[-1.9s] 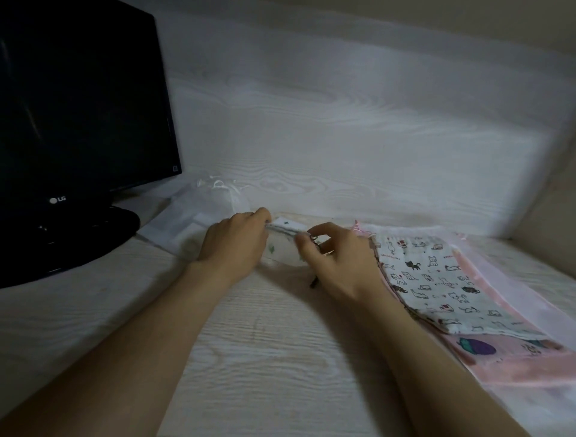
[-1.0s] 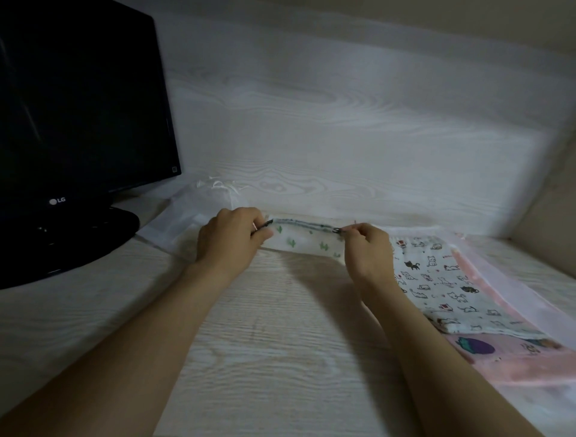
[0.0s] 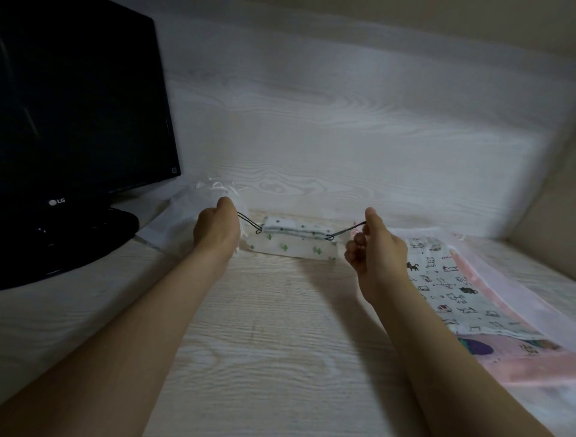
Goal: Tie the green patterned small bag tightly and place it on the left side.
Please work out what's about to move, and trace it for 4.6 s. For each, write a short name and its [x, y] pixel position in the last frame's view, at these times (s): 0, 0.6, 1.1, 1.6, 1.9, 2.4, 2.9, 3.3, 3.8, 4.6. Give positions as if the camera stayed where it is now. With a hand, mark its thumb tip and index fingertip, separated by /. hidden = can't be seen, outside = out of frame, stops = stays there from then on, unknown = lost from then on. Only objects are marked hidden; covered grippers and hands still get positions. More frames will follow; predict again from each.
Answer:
translucent green cactus-print drawstring bag: [292, 239] [297, 238] [288, 239] [291, 241] [288, 243] [288, 241] [288, 245] [288, 245] [301, 242] [305, 254]
left hand: [222, 206]/[233, 226] [242, 189]/[244, 206] [241, 209]/[251, 204] [256, 217]/[246, 235] [238, 213]/[231, 239] [240, 205]/[232, 230] [253, 222]/[251, 225] [261, 211]/[260, 218] [290, 237]/[293, 218] [299, 260]/[299, 222]
right hand: [366, 211]/[361, 232] [359, 207]/[351, 214] [333, 237]/[322, 236] [322, 233]/[334, 259] [343, 237]/[348, 260] [349, 238]/[351, 257] [309, 264]/[318, 270] [299, 262]/[322, 242] [313, 258]/[311, 257] [329, 234]/[314, 224]

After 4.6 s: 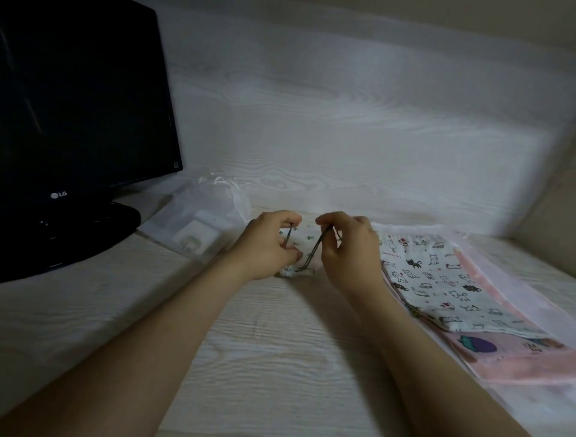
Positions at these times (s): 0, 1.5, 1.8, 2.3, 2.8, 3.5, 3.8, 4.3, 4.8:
translucent green cactus-print drawstring bag: [307, 250] [308, 265] [307, 265] [310, 270] [307, 273] [300, 265] [297, 254] [307, 248] [293, 246]
left hand: [301, 256]/[301, 218] [305, 249]/[304, 213] [298, 243]/[303, 253] [313, 262]/[324, 273] [310, 249]/[315, 262] [297, 250]/[300, 251] [292, 243]/[291, 225] [309, 238]/[311, 235] [272, 192]/[279, 226]
right hand: [332, 230]/[317, 220] [324, 233]/[318, 234] [334, 240]/[327, 241] [340, 216]/[328, 208] [320, 232]/[317, 210] [314, 256]/[304, 251] [316, 241]/[304, 247] [318, 222]/[303, 233] [315, 226]/[305, 236]

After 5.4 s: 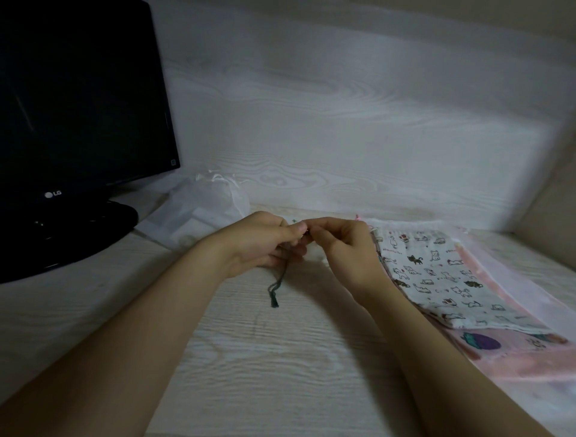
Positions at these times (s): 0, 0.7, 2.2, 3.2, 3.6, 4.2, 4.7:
translucent green cactus-print drawstring bag: [306, 250] [299, 238] [304, 250] [318, 250] [308, 255] [309, 256] [306, 251]
left hand: [307, 228]/[298, 245] [281, 249]/[275, 251] [296, 231]/[301, 240] [302, 241]/[312, 258] [304, 237]/[307, 255] [300, 234]/[303, 245] [299, 237]/[305, 242]
right hand: [317, 230]/[300, 231] [318, 234]/[319, 248] [310, 232]/[309, 249] [340, 202]/[330, 196] [319, 233]/[310, 232] [322, 233]/[316, 237] [299, 242]/[298, 226]

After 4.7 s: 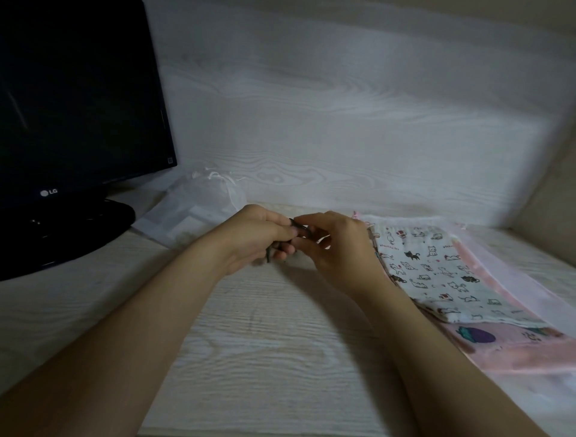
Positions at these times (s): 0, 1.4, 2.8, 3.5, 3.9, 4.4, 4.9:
left hand: [295, 234]/[301, 238] [283, 238]/[280, 226] [288, 211]/[279, 228] [273, 221]/[284, 229] [276, 211]/[282, 224] [265, 207]/[274, 218] [269, 216]/[281, 226]
right hand: [295, 238]/[294, 222] [302, 239]/[297, 244] [305, 231]/[306, 239] [300, 237]/[297, 242] [301, 235]/[298, 243] [299, 236]/[296, 242] [298, 234]/[292, 240]

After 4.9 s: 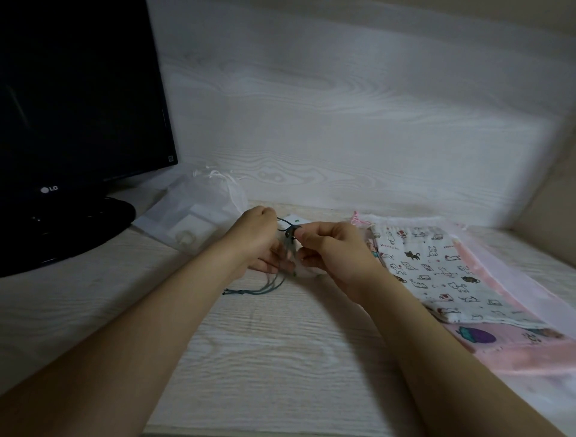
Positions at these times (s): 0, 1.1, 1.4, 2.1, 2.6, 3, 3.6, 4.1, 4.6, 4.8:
translucent green cactus-print drawstring bag: [292, 249] [290, 242] [290, 241] [298, 230] [303, 225] [294, 200] [214, 203] [197, 201] [196, 208] [188, 209]
left hand: [269, 215]/[282, 225] [254, 199]/[268, 217] [246, 196]/[263, 213] [256, 205]/[264, 200] [281, 222]/[281, 203] [262, 171]/[265, 166] [183, 158]/[173, 151] [205, 212]/[199, 214] [219, 206]/[205, 170] [222, 217]/[207, 188]
right hand: [298, 233]/[293, 239] [322, 245]/[317, 250] [325, 243]/[325, 243] [337, 227]/[324, 218] [346, 203]/[336, 197] [336, 208]/[360, 170] [248, 204]/[236, 199] [231, 232]/[225, 222] [245, 233]/[243, 219] [242, 235]/[242, 220]

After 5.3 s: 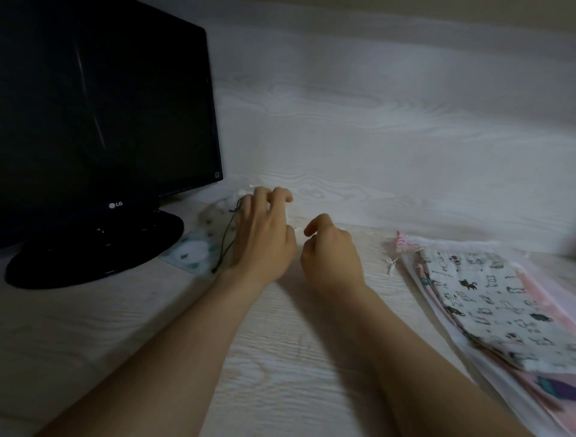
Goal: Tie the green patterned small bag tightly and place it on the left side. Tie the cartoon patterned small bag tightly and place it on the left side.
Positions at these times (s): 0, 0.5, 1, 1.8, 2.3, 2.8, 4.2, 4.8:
white cartoon cat-print drawstring bag: [500, 308] [500, 308] [510, 310] [339, 240] [326, 252] [339, 258] [331, 241] [329, 240]
left hand: [282, 230]/[289, 205] [365, 289]/[371, 284] [363, 288]/[371, 281] [306, 242]/[315, 225] [302, 216]/[297, 209] [311, 227]/[305, 236] [277, 217]/[285, 202] [272, 221]/[271, 199]
right hand: [316, 242]/[310, 230] [419, 271]/[441, 257] [443, 279]/[438, 277] [369, 247]/[370, 236] [344, 280]/[347, 275] [386, 248]/[375, 244] [391, 239]/[387, 231] [403, 232]/[393, 233]

